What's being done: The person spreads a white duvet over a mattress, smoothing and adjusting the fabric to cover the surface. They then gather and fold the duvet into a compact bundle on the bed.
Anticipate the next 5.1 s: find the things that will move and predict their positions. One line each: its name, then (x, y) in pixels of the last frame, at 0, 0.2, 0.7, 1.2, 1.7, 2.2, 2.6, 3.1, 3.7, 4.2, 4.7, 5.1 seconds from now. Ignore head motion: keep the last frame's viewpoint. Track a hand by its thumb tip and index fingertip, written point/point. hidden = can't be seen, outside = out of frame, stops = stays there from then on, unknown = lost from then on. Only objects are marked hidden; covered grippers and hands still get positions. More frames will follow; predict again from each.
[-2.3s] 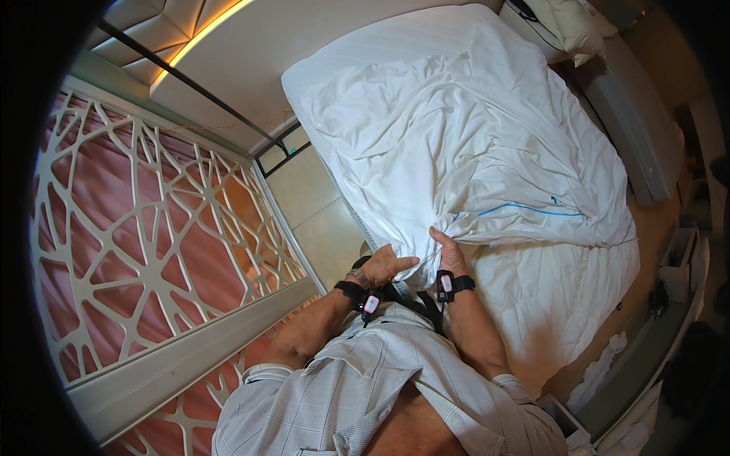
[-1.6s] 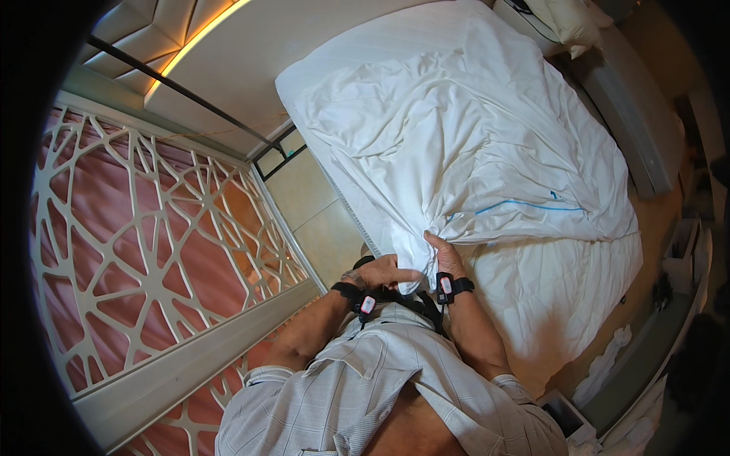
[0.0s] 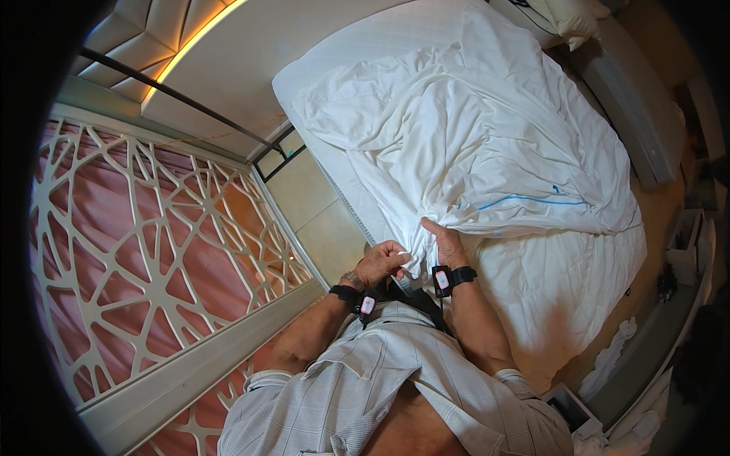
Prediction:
white duvet cover: (468, 146) (467, 145) (466, 145) (465, 144) (464, 143) (472, 140) (473, 136) (462, 127) (467, 130) (478, 137) (482, 139) (469, 140)
left hand: (409, 256)/(404, 257) (410, 258)/(406, 259) (414, 273)/(410, 273) (417, 270)/(414, 274) (401, 212)/(412, 217) (380, 224)/(392, 229) (387, 229)/(388, 236) (387, 224)/(383, 223) (388, 234)/(401, 224) (397, 225)/(408, 224) (400, 255)/(398, 263) (393, 264)/(388, 272)
right hand: (425, 221)/(424, 217) (426, 221)/(422, 217) (429, 222)/(417, 223) (428, 222)/(411, 227) (427, 233)/(414, 231) (426, 226)/(412, 219) (428, 223)/(416, 218) (426, 207)/(419, 204) (426, 218)/(405, 216) (423, 223)/(409, 223) (424, 212)/(407, 213) (424, 209)/(407, 211)

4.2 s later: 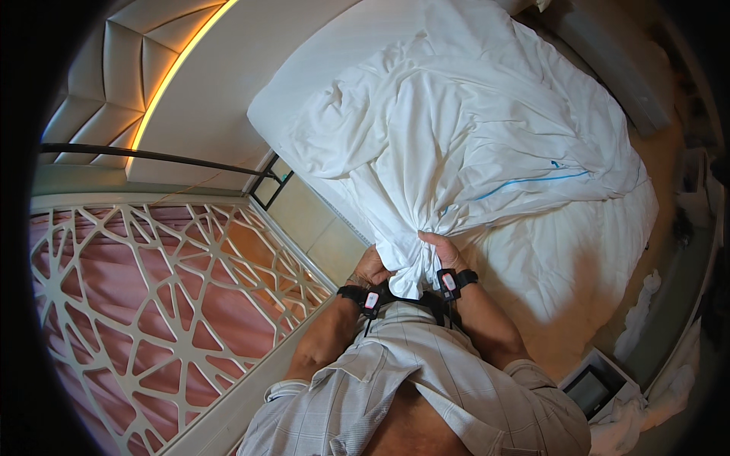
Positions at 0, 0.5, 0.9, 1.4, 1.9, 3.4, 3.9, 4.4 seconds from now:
white duvet cover: (459, 131) (464, 133) (451, 136) (450, 139) (454, 137) (419, 115) (438, 131) (448, 139)
left hand: (395, 240)/(406, 236) (404, 269)/(404, 276) (401, 275)/(398, 284) (403, 283)/(398, 287) (403, 298)/(408, 294) (275, 138)/(275, 139) (385, 231)/(384, 239) (425, 269)/(417, 272)
right hand: (420, 234)/(406, 236) (417, 225)/(401, 228) (417, 221)/(401, 225) (420, 212)/(407, 210) (423, 221)/(413, 218) (458, 243)/(445, 234) (451, 224)/(440, 215) (434, 228)/(414, 229)

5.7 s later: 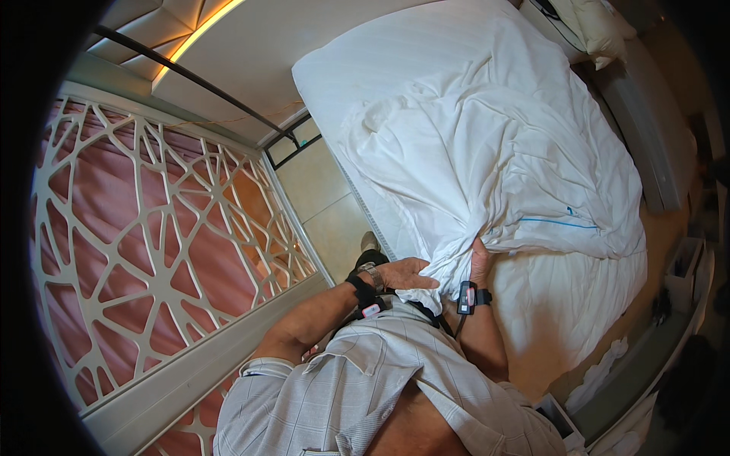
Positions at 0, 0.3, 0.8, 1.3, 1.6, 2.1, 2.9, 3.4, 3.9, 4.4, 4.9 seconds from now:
left hand: (438, 285)/(436, 285) (438, 289)/(433, 288) (425, 235)/(424, 248) (414, 209)/(424, 209) (412, 198)/(429, 200) (394, 216)/(402, 214) (379, 210)/(393, 208) (392, 219)/(402, 221) (409, 236)/(411, 238) (412, 242)/(411, 245) (427, 252)/(431, 247)
right hand: (477, 229)/(465, 219) (472, 228)/(452, 222) (474, 229)/(457, 220) (469, 237)/(451, 229) (470, 239)/(454, 231) (470, 238)/(457, 228) (452, 227)/(433, 221) (452, 219)/(426, 215) (447, 228)/(431, 226) stops

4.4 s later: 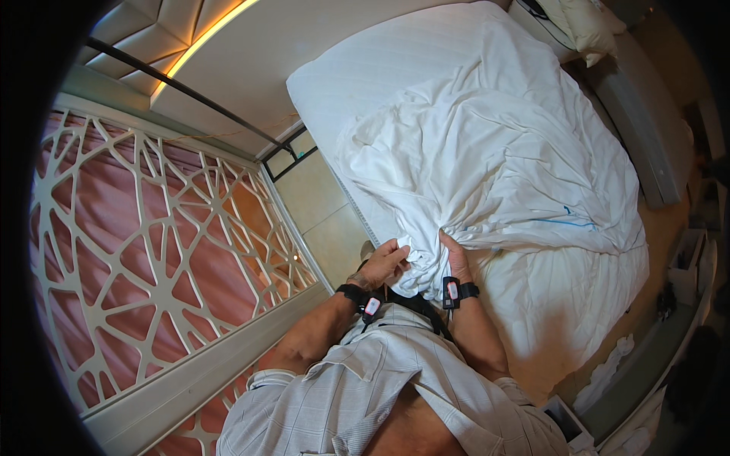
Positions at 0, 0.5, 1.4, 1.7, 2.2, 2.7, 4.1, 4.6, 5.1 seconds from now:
left hand: (407, 248)/(407, 251) (422, 256)/(426, 252) (419, 268)/(416, 283) (413, 237)/(424, 247) (402, 249)/(410, 243) (402, 258)/(413, 248) (423, 241)/(425, 248) (404, 259)/(412, 254) (398, 257)/(404, 259)
right hand: (440, 230)/(425, 228) (439, 231)/(424, 231) (441, 235)/(421, 233) (440, 238)/(421, 236) (451, 229)/(433, 224) (446, 228)/(423, 227) (454, 229)/(427, 225) (461, 232)/(451, 220) (455, 231)/(436, 226)

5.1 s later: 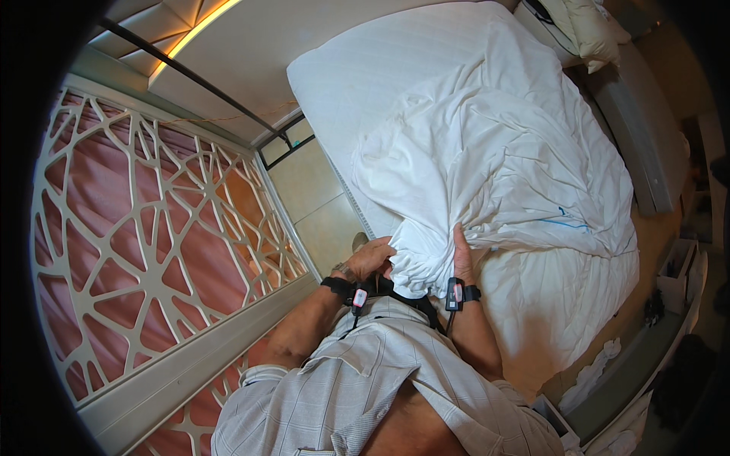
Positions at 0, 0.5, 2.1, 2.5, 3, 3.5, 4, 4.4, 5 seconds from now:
white duvet cover: (486, 164) (486, 163) (500, 160) (508, 142) (505, 156) (516, 150) (508, 149) (526, 155) (542, 176)
left hand: (394, 249)/(400, 251) (397, 263)/(402, 270) (378, 172)/(379, 180) (394, 90)/(396, 92) (392, 181)/(401, 187) (424, 110)/(430, 114) (424, 194)/(418, 209) (414, 205)/(413, 204) (403, 216)/(394, 215)
right hand: (454, 225)/(434, 219) (462, 224)/(452, 212) (464, 247)/(460, 235) (462, 231)/(454, 219) (465, 238)/(457, 227) (466, 240)/(456, 229) (466, 233)/(459, 223) (458, 232)/(444, 222) (466, 233)/(447, 219)

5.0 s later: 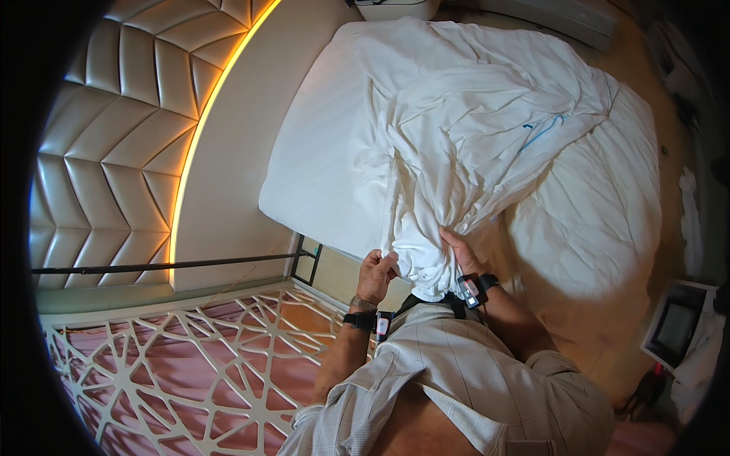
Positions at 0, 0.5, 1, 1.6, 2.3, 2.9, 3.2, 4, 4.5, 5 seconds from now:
left hand: (394, 254)/(388, 258) (405, 265)/(398, 269) (415, 276)/(411, 276) (400, 248)/(403, 258) (389, 232)/(390, 236) (398, 245)/(399, 248) (406, 253)/(406, 257) (409, 235)/(407, 238) (405, 242)/(406, 247) (402, 252)/(406, 253)
right hand: (442, 228)/(424, 230) (445, 237)/(431, 234) (438, 237)/(423, 240) (437, 237)/(425, 235) (439, 234)/(426, 235) (439, 237)/(424, 238) (436, 242)/(420, 249) (433, 244)/(426, 242) (440, 237)/(428, 234) (440, 236)/(426, 232)

